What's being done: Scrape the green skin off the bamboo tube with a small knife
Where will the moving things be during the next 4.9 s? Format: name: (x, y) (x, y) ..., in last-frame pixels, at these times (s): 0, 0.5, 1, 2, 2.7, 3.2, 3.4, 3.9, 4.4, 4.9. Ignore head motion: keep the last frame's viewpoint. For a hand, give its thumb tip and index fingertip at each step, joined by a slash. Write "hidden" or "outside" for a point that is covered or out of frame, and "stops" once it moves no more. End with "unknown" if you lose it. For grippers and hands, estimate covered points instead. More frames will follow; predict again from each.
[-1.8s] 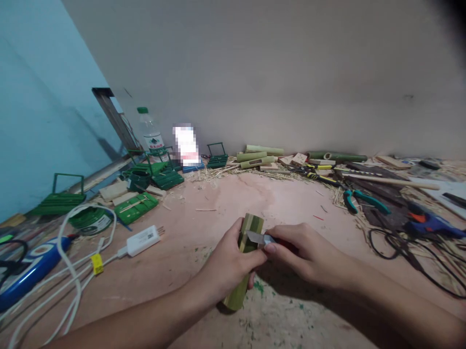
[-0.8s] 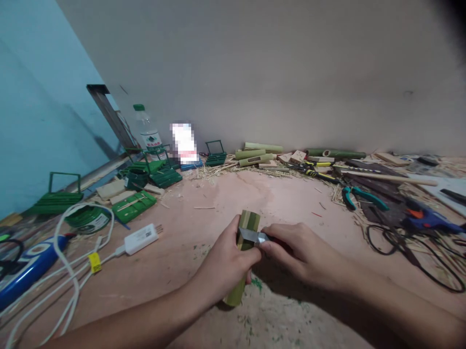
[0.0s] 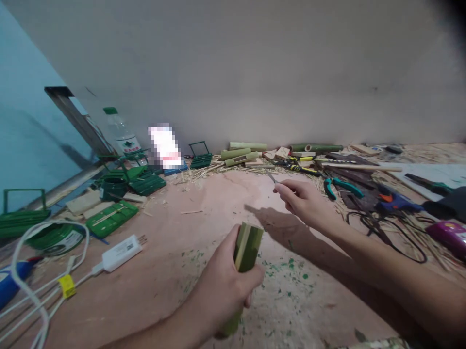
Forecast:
short green bamboo tube: (240, 280) (231, 262) (231, 262) (233, 264) (236, 262) (235, 261) (235, 260) (234, 262) stops
small red-handled knife: (283, 187) (267, 212) (258, 237) (263, 220) (257, 241) (255, 238) (256, 231) (266, 212) (256, 238) (258, 231)
left hand: (263, 266)/(255, 251) (259, 250)/(248, 234) (259, 246)/(246, 235) (260, 247)/(248, 230) (258, 248)/(249, 235) (252, 246)/(247, 233) (255, 245)/(247, 234) (260, 244)/(247, 230) (261, 245)/(246, 233) (259, 249)/(248, 235)
right hand: (274, 187)/(277, 201) (260, 215)/(264, 226) (252, 241)/(260, 253) (257, 224)/(261, 235) (252, 246)/(258, 256) (251, 241)/(257, 251) (252, 236)/(260, 247) (261, 216)/(269, 229) (252, 242)/(260, 253) (253, 232)/(259, 243)

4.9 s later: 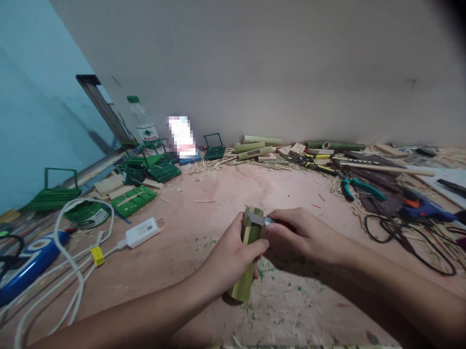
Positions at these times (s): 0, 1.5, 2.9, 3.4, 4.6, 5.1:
right hand: (266, 224)/(270, 236) (265, 229)/(269, 241) (262, 233)/(269, 246) (266, 225)/(270, 237) stops

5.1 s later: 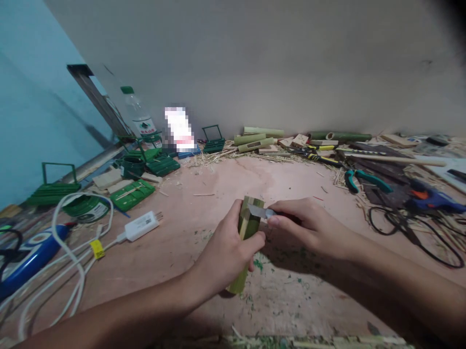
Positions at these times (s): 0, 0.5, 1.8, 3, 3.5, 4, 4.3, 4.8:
short green bamboo tube: (244, 246) (244, 244) (243, 245) (242, 245) (241, 239) stops
small red-handled knife: (272, 215) (272, 211) (272, 213) (273, 215) (276, 199) (281, 197) (275, 211) (274, 214)
left hand: (267, 231)/(258, 220) (266, 230)/(257, 214) (265, 228)/(259, 221) (267, 231)/(261, 222) (269, 232)/(262, 221) (265, 226)/(258, 215) (262, 225)/(256, 218) (258, 226)/(253, 218)
right hand: (268, 218)/(269, 229) (269, 216)/(272, 226) (267, 220)/(270, 231) (269, 218)/(268, 228) (271, 197)/(278, 210) (275, 199)/(279, 212) (269, 216)/(274, 227) (268, 219)/(273, 230)

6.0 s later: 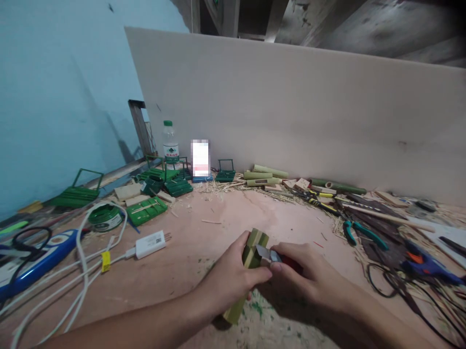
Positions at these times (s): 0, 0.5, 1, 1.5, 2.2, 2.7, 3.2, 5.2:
short green bamboo tube: (245, 276) (246, 281) (246, 279) (244, 279) (256, 285) (245, 277) stops
small red-handled knife: (277, 258) (274, 264) (273, 260) (273, 257) (302, 217) (278, 253) (271, 264) (272, 257)
left hand: (273, 274)/(263, 252) (271, 276)/(264, 256) (268, 273)/(263, 254) (266, 271)/(262, 253) (271, 292)/(270, 263) (268, 271)/(264, 256) (266, 273)/(263, 258) (272, 270)/(264, 257)
right hand: (271, 263)/(276, 275) (267, 269)/(278, 283) (267, 266)/(279, 281) (267, 258)/(279, 275) (292, 218)/(293, 231) (271, 254)/(278, 271) (265, 265)/(276, 282) (268, 255)/(274, 273)

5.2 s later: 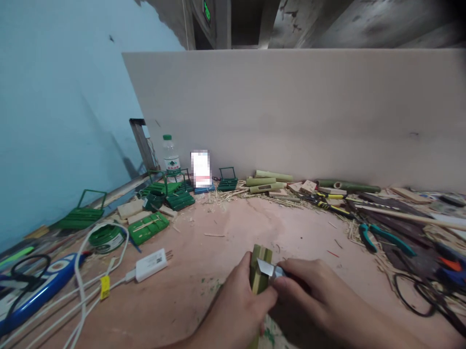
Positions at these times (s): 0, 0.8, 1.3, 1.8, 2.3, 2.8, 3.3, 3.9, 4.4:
short green bamboo tube: (255, 298) (258, 292) (260, 292) (261, 295) (256, 306) (254, 301) (256, 302) (255, 303) (257, 307)
small red-handled knife: (281, 273) (292, 252) (288, 264) (283, 282) (284, 277) (282, 281) (282, 282) (281, 281) (284, 271)
right hand: (276, 272)/(285, 293) (284, 255)/(287, 271) (284, 269)/(289, 288) (274, 289)/(282, 305) (277, 280)/(273, 275) (278, 282)/(270, 256) (277, 284)/(271, 259) (278, 283)/(272, 260) (281, 276)/(278, 267)

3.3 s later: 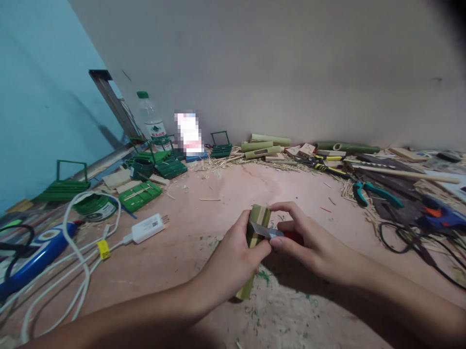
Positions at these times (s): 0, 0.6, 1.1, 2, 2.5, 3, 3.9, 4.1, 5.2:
small red-handled knife: (277, 235) (276, 234) (279, 226) (283, 219) (281, 231) (278, 234) stops
right hand: (272, 237)/(266, 216) (273, 236)/(267, 217) (276, 230)/(273, 223) (278, 221)/(275, 220) (273, 232)/(267, 212) (273, 237)/(268, 213) (275, 238)/(271, 217) stops

